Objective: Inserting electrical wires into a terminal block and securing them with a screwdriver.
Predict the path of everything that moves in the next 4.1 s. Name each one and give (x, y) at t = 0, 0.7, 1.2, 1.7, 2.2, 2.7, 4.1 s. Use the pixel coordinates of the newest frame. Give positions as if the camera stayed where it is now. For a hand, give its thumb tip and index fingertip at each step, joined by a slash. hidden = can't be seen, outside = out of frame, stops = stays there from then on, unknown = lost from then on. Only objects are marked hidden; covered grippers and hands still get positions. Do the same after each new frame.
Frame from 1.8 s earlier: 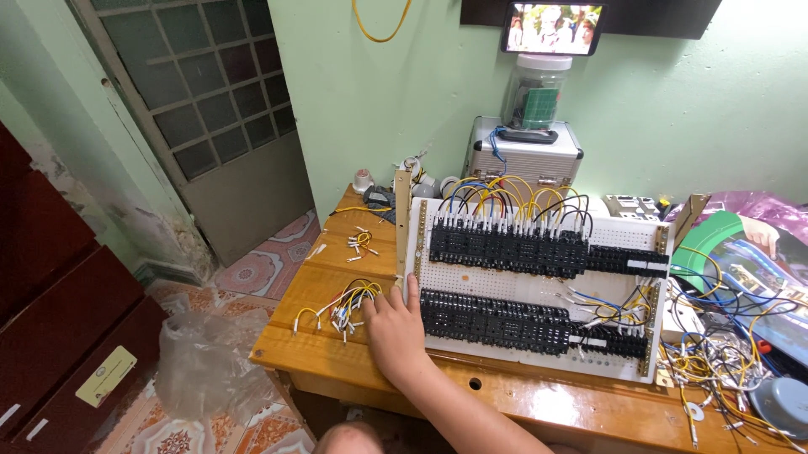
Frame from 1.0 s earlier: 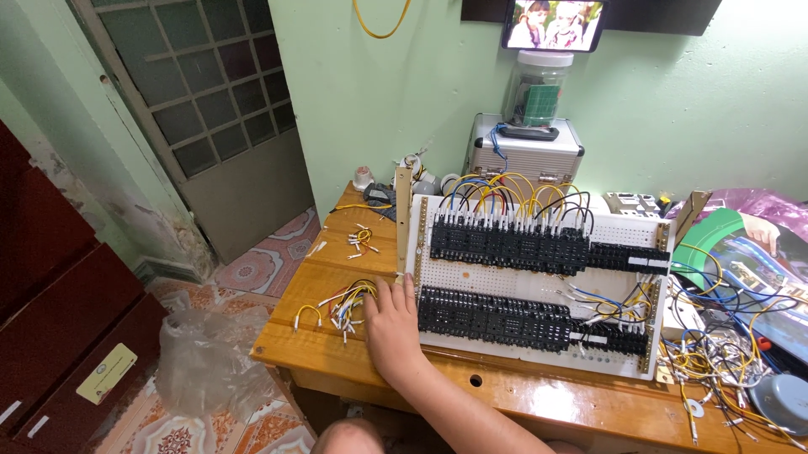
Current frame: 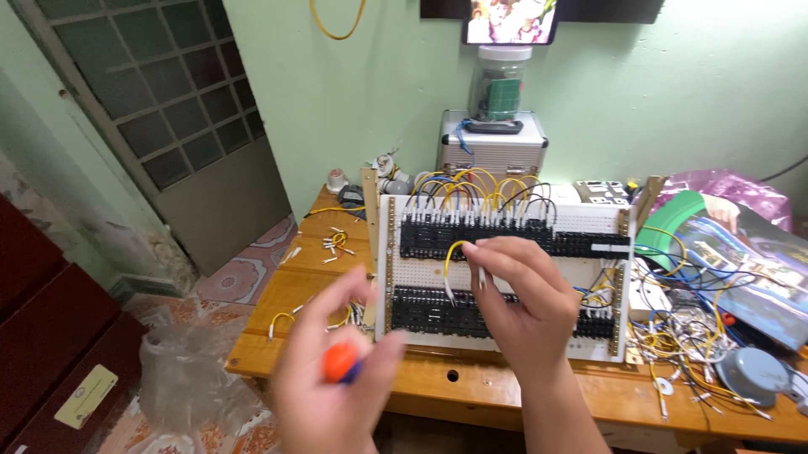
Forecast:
short yellow jumper wire: (456, 245) (547, 263) (565, 265) (543, 267) (546, 267) (540, 255) (641, 253)
orange and blue screwdriver: (342, 363) (475, 326) (486, 332) (484, 329) (468, 322) (461, 321) (531, 288)
left hand: (393, 335)/(376, 297) (514, 305)/(507, 283) (532, 319)/(532, 289) (530, 311)/(521, 304) (521, 314)/(518, 305) (503, 300)/(504, 310) (584, 277)/(581, 279)
right hand: (472, 261)/(466, 254) (571, 309)/(560, 292) (570, 290)/(584, 268) (560, 298)/(564, 270) (558, 292)/(559, 267) (556, 292)/(556, 261) (602, 274)/(601, 238)

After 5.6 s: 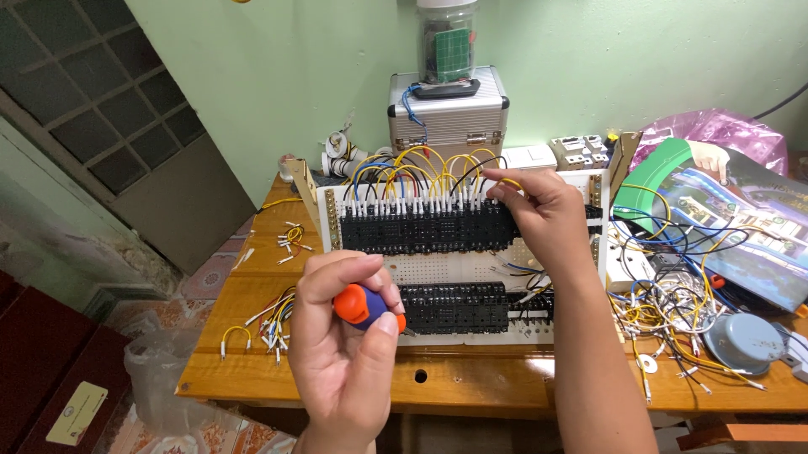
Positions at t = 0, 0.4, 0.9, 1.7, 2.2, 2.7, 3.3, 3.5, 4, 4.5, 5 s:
short yellow jumper wire: (509, 182) (516, 184) (520, 183) (522, 182) (520, 182) (520, 175) (534, 174) (526, 178) (522, 177) (525, 178) (517, 181)
orange and blue screwdriver: (371, 310) (372, 312) (476, 227) (518, 237) (521, 255) (523, 261) (508, 241) (513, 266) (508, 253) (466, 247) (468, 244)
left hand: (387, 316)/(380, 272) (389, 311)/(381, 265) (492, 234)/(481, 214) (570, 260)/(548, 253) (551, 265)/(522, 241) (533, 271)/(521, 230) (540, 261)/(546, 221) (558, 260)/(519, 227) (524, 265)/(508, 193) (498, 251)/(478, 231) (490, 239)/(479, 232)
right hand: (499, 189)/(487, 172) (495, 189)/(491, 178) (497, 190)/(497, 176) (500, 191)/(496, 182) (503, 192)/(497, 181) (499, 191)/(497, 177) (504, 187)/(510, 173) (500, 191)/(503, 179) (511, 192)/(500, 180) stops

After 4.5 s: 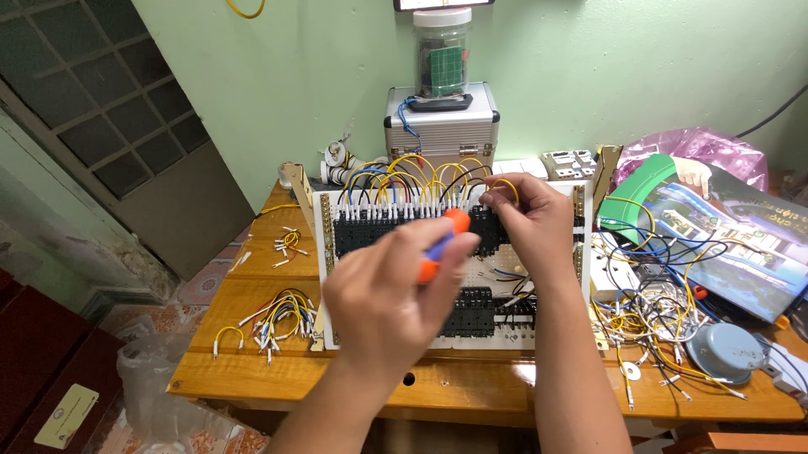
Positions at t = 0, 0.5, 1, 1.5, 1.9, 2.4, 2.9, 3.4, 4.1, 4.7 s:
orange and blue screwdriver: (442, 242) (446, 241) (482, 240) hidden hidden hidden hidden hidden (495, 262) (497, 258)
left hand: (471, 245)/(454, 227) (465, 235)/(457, 230) (502, 258)/(517, 236) (509, 278)/(537, 237) (503, 279)/(525, 235) (489, 263)/(514, 230) (506, 287)/(531, 257) (515, 296)/(542, 249) (514, 270)/(552, 261) (498, 263)/(544, 263)

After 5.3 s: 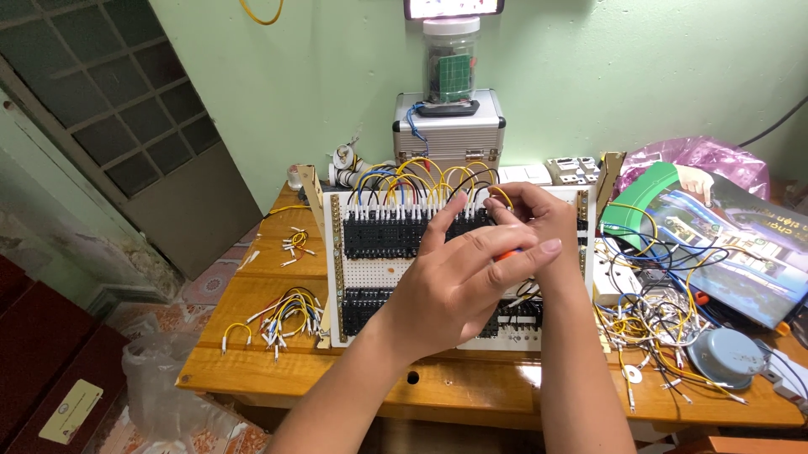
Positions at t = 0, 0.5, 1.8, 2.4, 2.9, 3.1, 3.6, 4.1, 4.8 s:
orange and blue screwdriver: (506, 255) (499, 249) hidden (509, 257) (529, 260) (536, 262) (536, 265) (533, 261) (533, 249)
left hand: (497, 262)/(545, 246) (505, 263)/(538, 249) (508, 265)/(532, 242) (506, 266)/(541, 252) (524, 259)/(554, 237) (528, 260)/(565, 237) (527, 261)/(568, 237) (523, 256)/(567, 233) (546, 270)/(580, 247)
right hand: (488, 205)/(494, 197) (487, 204)/(493, 195) (491, 201)/(497, 199) (513, 208)/(513, 194) stops

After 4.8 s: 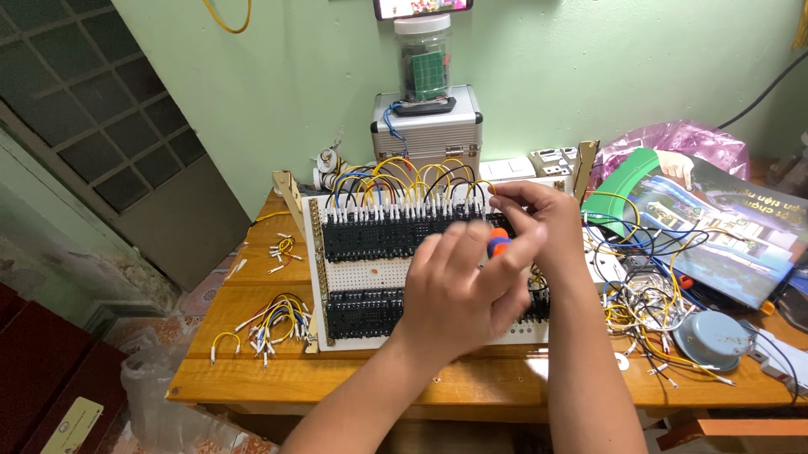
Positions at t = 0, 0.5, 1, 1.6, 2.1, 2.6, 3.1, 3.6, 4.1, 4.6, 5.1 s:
orange and blue screwdriver: (499, 243) (499, 251) (495, 250) (496, 250) (483, 244) (489, 248) (489, 247) (482, 250) (475, 234) (479, 235) (483, 236)
left hand: (512, 264)/(544, 238) (525, 283)/(520, 252) (525, 281)/(509, 258) (512, 284)/(524, 243) (503, 264)/(509, 230) (506, 261)/(521, 230) (523, 261)/(521, 232) (510, 261)/(518, 243) (492, 260)/(494, 245) stops

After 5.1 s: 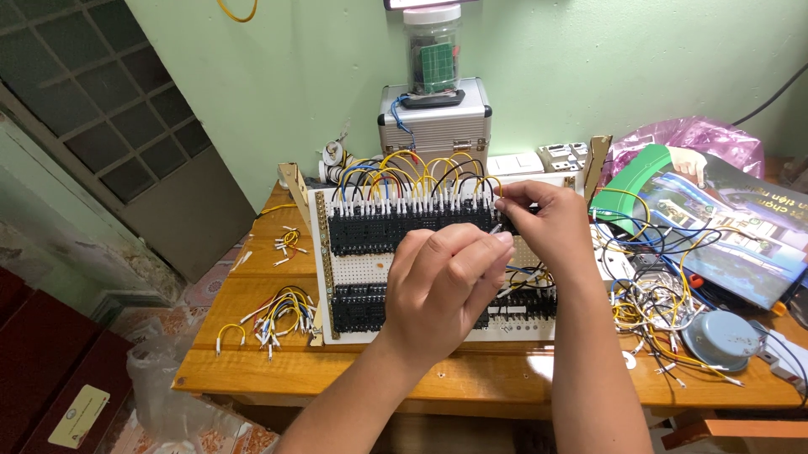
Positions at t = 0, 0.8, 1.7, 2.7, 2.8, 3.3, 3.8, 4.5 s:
orange and blue screwdriver: (494, 232) (501, 221) (516, 259) (523, 264) (518, 251) (518, 252) (519, 267) (507, 260)
left hand: (506, 259)/(507, 242) (520, 244)/(524, 238) (539, 287)/(562, 276) (544, 275)/(570, 266) (521, 260)/(561, 260) (528, 284)/(562, 259) (531, 299)/(554, 272) (520, 289)/(551, 269)

